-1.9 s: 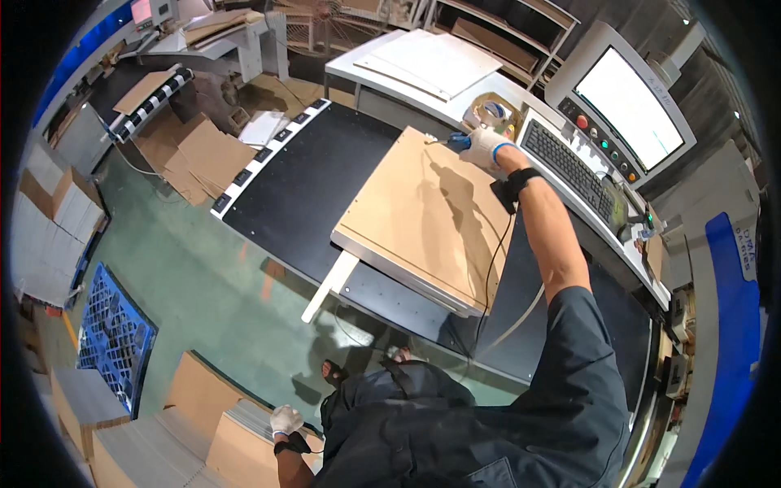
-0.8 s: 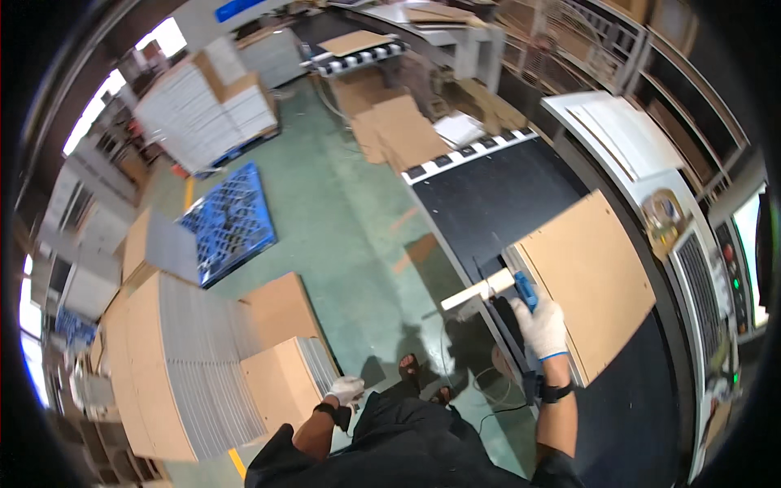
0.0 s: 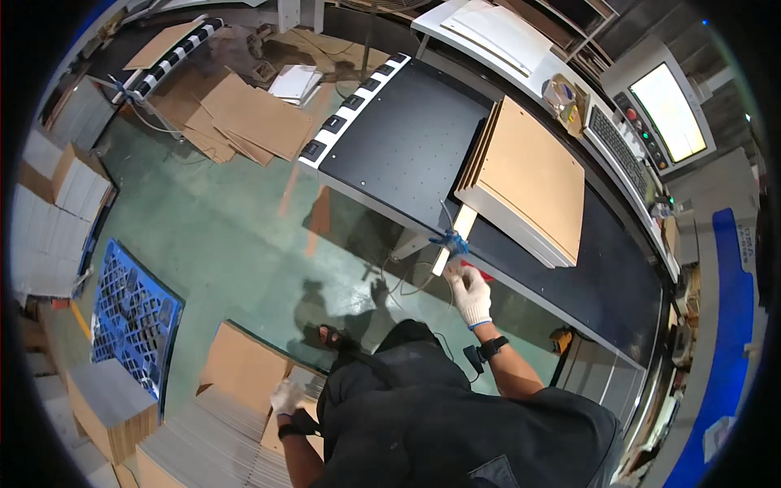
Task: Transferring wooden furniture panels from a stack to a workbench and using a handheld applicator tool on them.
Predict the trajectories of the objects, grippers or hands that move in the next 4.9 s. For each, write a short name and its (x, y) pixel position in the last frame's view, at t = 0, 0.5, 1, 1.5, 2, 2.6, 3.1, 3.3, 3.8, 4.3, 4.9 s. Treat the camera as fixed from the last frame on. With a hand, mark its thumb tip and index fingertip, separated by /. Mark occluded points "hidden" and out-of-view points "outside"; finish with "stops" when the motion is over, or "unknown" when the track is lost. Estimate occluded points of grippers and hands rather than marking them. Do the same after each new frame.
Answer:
stack of drilled wooden panels: (527, 181) (527, 181) (527, 181) (536, 178) (514, 183) (533, 192) (589, 212) (583, 235) (609, 232) (618, 228) (516, 316)
left hand: (293, 387)/(292, 384) (271, 368)/(269, 366) (387, 330)/(397, 322) (514, 174)/(497, 158) (476, 125)/(471, 135) (506, 128)/(494, 129) (559, 214)/(528, 172) (530, 248)/(519, 219) (582, 256)/(568, 223) (579, 258)/(559, 215) (503, 401)/(449, 372)
right hand: (449, 277)/(456, 271) (456, 326)/(458, 329) (567, 296)/(563, 304) (575, 208)/(564, 212) (562, 193)/(549, 197) (576, 202)/(561, 198) (615, 255)/(614, 240) (608, 271)/(613, 257) (606, 268)/(614, 256) (621, 257)/(620, 245) (583, 226)/(562, 214)

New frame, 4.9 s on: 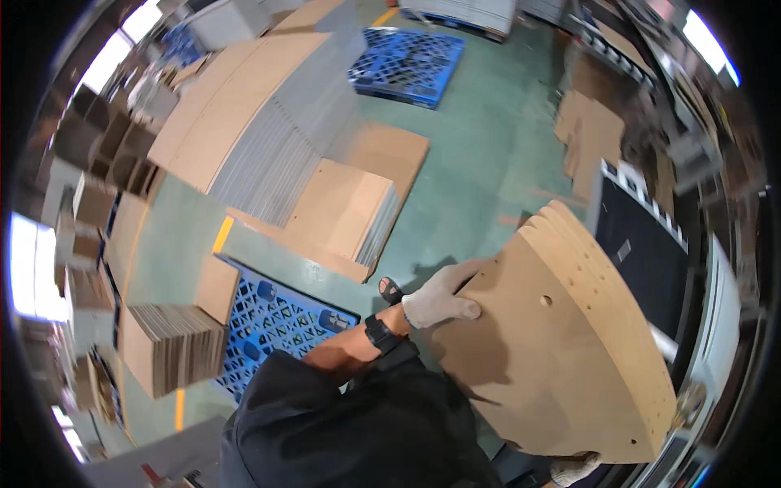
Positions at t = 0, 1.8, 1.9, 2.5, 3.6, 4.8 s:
stack of drilled wooden panels: (555, 348) (357, 217) (356, 217) (352, 214) (360, 215) (349, 209)
left hand: (487, 318)/(501, 272) (323, 253)/(336, 259) (323, 253)/(335, 259) (324, 250)/(338, 256) (358, 296)/(373, 276) (380, 258)/(378, 265)
right hand: (595, 458)/(600, 436) (362, 166)/(373, 171) (361, 166)/(372, 171) (360, 161)/(367, 160) (433, 172)/(420, 185) (429, 184)/(430, 193)

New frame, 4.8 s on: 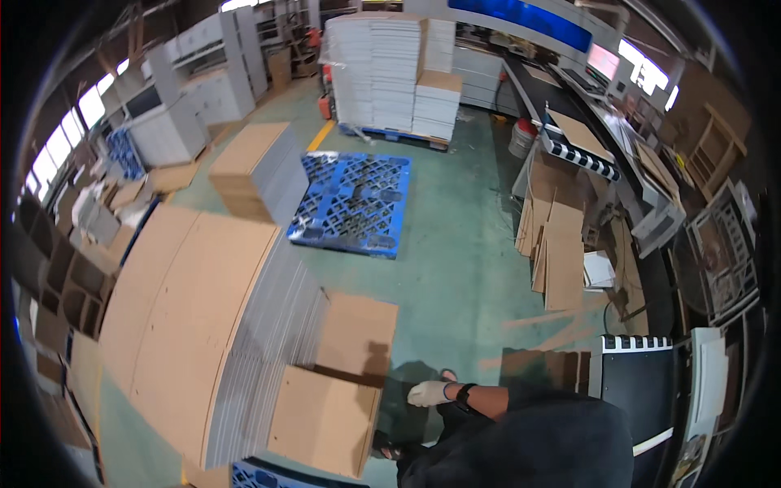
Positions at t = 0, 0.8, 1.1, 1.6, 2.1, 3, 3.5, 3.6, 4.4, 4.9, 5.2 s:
grooved wooden panel: (439, 81) (439, 81) (439, 81) (439, 81) (439, 81) (435, 79) (457, 66) (472, 65) (495, 56) stops
left hand: (374, 463)/(372, 465) (382, 323)/(384, 326) (380, 269)/(377, 272) (413, 157)/(413, 163) (415, 108)/(413, 111) (411, 106)/(406, 109) (433, 93)/(437, 96) (451, 93)/(452, 95) (478, 58)/(478, 61) stops
right hand: (410, 401)/(412, 405) (487, 306)/(486, 311) (501, 265)/(501, 268) (492, 236)/(490, 240) (488, 147)/(487, 150) (457, 109)/(457, 115) (484, 87)/(485, 92) (500, 84)/(502, 89) (527, 79)/(530, 82) stops

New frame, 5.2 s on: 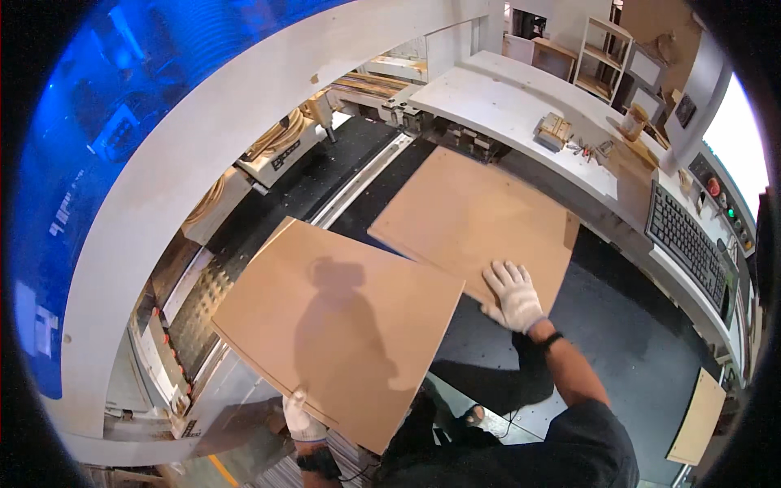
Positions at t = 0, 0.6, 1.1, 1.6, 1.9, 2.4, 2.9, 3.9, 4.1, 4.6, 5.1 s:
grooved wooden panel: (339, 327) (365, 245) (384, 228) (389, 169) (382, 160) (383, 188) (373, 184) (407, 170) (418, 173) hidden hidden
drilled wooden panel: (478, 229) (558, 340) (578, 345) (583, 329) (584, 326) (588, 321) (584, 329) (580, 336) (581, 353) (585, 373) (638, 403)
left hand: (297, 395)/(295, 374) (332, 286)/(331, 281) (372, 315)/(368, 267) (391, 254)/(388, 213) (393, 246)/(390, 208) (388, 230)/(387, 196) (392, 224)/(394, 194) (379, 224)/(385, 196) (377, 223)/(381, 199) (543, 323)/(555, 292) (597, 365)/(606, 332)
right hand: (481, 307)/(487, 271) (514, 411)/(536, 373) (532, 406)/(558, 373) (539, 380)/(568, 351) (542, 376)/(572, 352) (556, 364)/(580, 341) (548, 370)/(574, 346) (526, 382)/(554, 364) (520, 401)/(542, 394) (569, 443)/(569, 436) (631, 475)/(630, 468)

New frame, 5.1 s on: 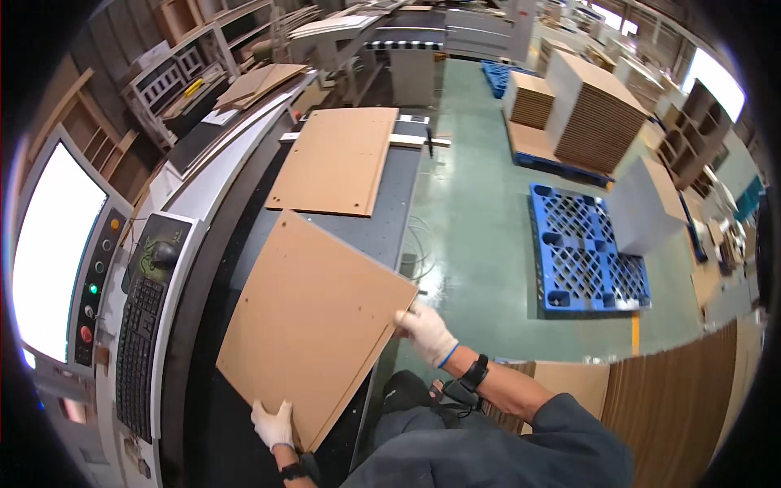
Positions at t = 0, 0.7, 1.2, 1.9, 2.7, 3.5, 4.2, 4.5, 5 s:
drilled wooden panel: (311, 327) (327, 214) (335, 183) (330, 177) (335, 171) stops
blue air blow gun: (430, 142) (430, 142) (430, 142) (430, 142) (430, 142) (394, 61) (291, 132) (275, 161) (356, 107)
left hand: (286, 406)/(255, 402) (320, 280)/(292, 275) (339, 231)/(309, 226) (367, 240)/(349, 249) (371, 238)/(356, 253) (375, 249)/(369, 255) (377, 236)/(370, 242) (378, 236)/(369, 240) (384, 235)/(375, 237)
right hand: (393, 313)/(387, 309) (390, 170)/(391, 177) (396, 171)/(395, 179) (381, 124)/(382, 122) (405, 126)/(398, 120) (392, 61)/(384, 67) (300, 131)/(301, 129) (286, 158)/(282, 156) (364, 108)/(359, 110)

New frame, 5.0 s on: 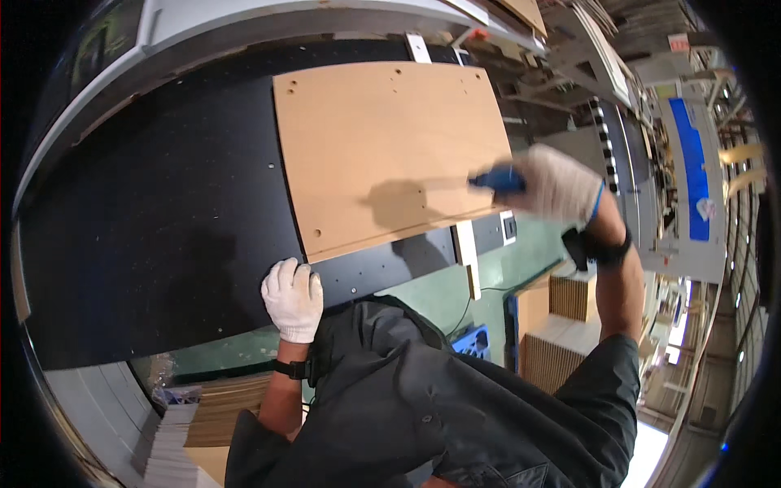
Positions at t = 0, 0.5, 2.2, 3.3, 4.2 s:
blue air blow gun: (498, 181) (513, 290) hidden hidden hidden
left hand: (314, 278)/(304, 269) (313, 285)/(309, 275) (562, 210)/(561, 211) (608, 207)/(608, 206) (604, 286)/(601, 286)
right hand: (502, 196)/(496, 179) (511, 301)/(507, 283) (522, 323)/(520, 323) (623, 258)/(622, 257) (584, 318)/(579, 320)

